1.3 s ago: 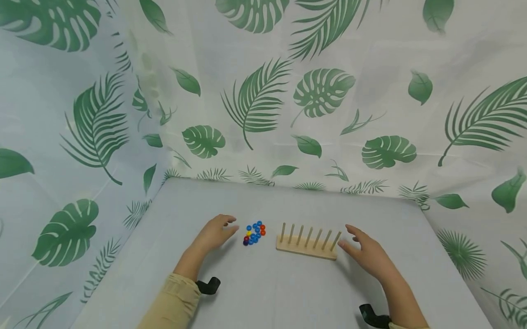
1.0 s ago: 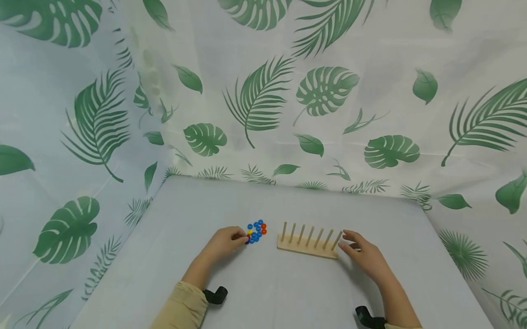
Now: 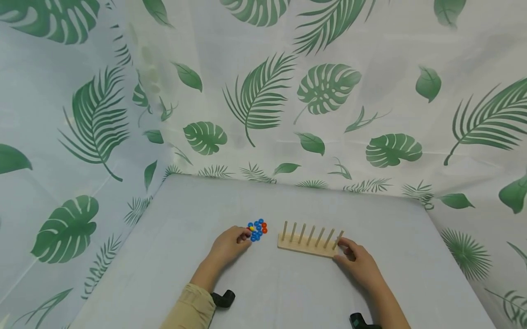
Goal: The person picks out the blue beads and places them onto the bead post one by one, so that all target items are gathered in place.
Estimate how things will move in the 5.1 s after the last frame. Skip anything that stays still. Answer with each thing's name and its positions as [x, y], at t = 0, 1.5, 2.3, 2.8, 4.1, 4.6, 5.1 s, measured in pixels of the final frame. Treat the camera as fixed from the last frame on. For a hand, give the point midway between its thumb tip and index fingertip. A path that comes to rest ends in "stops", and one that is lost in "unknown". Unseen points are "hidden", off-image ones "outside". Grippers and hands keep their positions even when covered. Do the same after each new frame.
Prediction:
blue bead: [252, 239] [251, 239] [261, 221] [276, 218] [286, 222] [285, 228] [284, 235]
left hand: [260, 238] [262, 241] [272, 222] [286, 217] [296, 221] [295, 228] [293, 234]

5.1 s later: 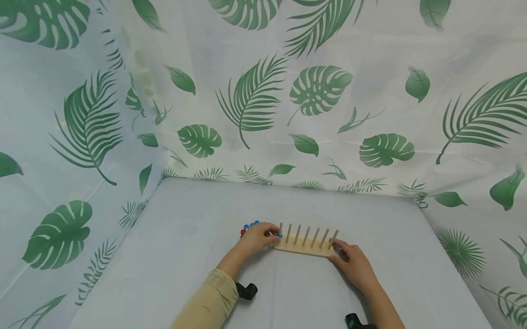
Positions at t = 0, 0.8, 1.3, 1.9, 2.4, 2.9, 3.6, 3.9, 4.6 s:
left hand: [289, 234] [289, 239] [287, 239] [278, 231] [261, 237] [257, 239] [260, 240] stops

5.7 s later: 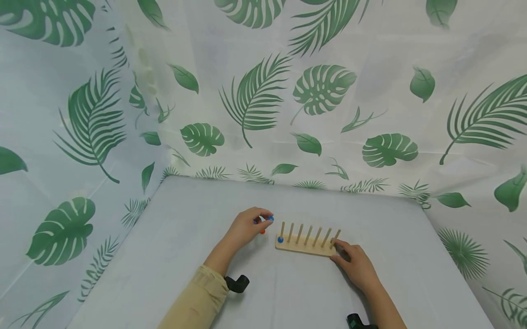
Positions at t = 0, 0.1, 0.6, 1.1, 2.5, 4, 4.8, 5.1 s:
wooden peg board: [306, 246] [306, 246] [306, 246] [306, 246] [306, 246] [307, 239] [307, 233] [307, 233]
blue bead: [271, 218] [273, 218] [282, 219] [285, 221] [281, 238] [282, 226] stops
left hand: [281, 219] [283, 218] [292, 219] [295, 221] [292, 237] [248, 224] stops
right hand: [340, 247] [340, 247] [341, 247] [341, 247] [341, 246] [338, 239] [336, 233] [336, 233]

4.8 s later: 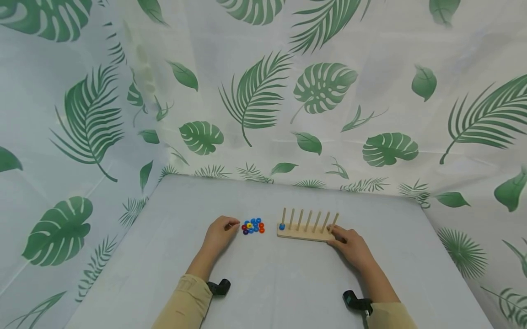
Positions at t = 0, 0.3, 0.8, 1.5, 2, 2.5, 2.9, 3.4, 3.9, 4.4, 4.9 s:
blue bead: [247, 222] [247, 222] [247, 222] [248, 221] [247, 221] [247, 220] [247, 212] [264, 205] [279, 204] [285, 207] [284, 214]
left hand: [248, 224] [248, 224] [250, 221] [256, 221] [257, 222] [256, 221] [258, 214] [275, 206] [289, 205] [295, 208] [294, 214]

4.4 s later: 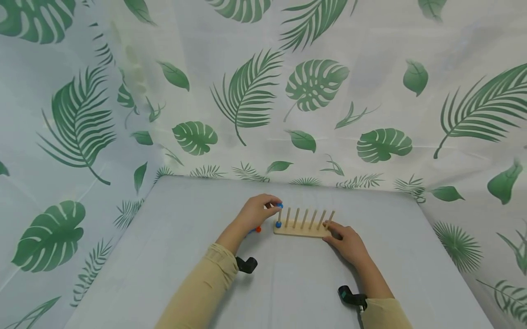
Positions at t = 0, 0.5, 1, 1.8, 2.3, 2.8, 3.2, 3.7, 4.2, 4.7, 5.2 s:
blue bead: [280, 206] [280, 212] [278, 221] stops
blue bead: [249, 220] [249, 220] [249, 220] [249, 220] [249, 220] [249, 220] [249, 220] [250, 219] [248, 218] [251, 213] [265, 207]
left hand: [290, 206] [290, 213] [289, 219] [282, 216] [263, 213] [255, 216] [257, 218] [258, 219] [257, 218] [259, 214] [274, 209]

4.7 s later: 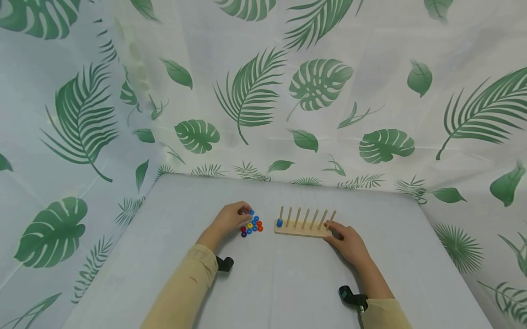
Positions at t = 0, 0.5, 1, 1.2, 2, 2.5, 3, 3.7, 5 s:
blue bead: [252, 212] [267, 207] [277, 205] [279, 206] [282, 207] [281, 214] [280, 219] stops
left hand: [261, 213] [276, 209] [287, 207] [288, 208] [291, 209] [290, 215] [288, 219] [266, 212] [264, 218]

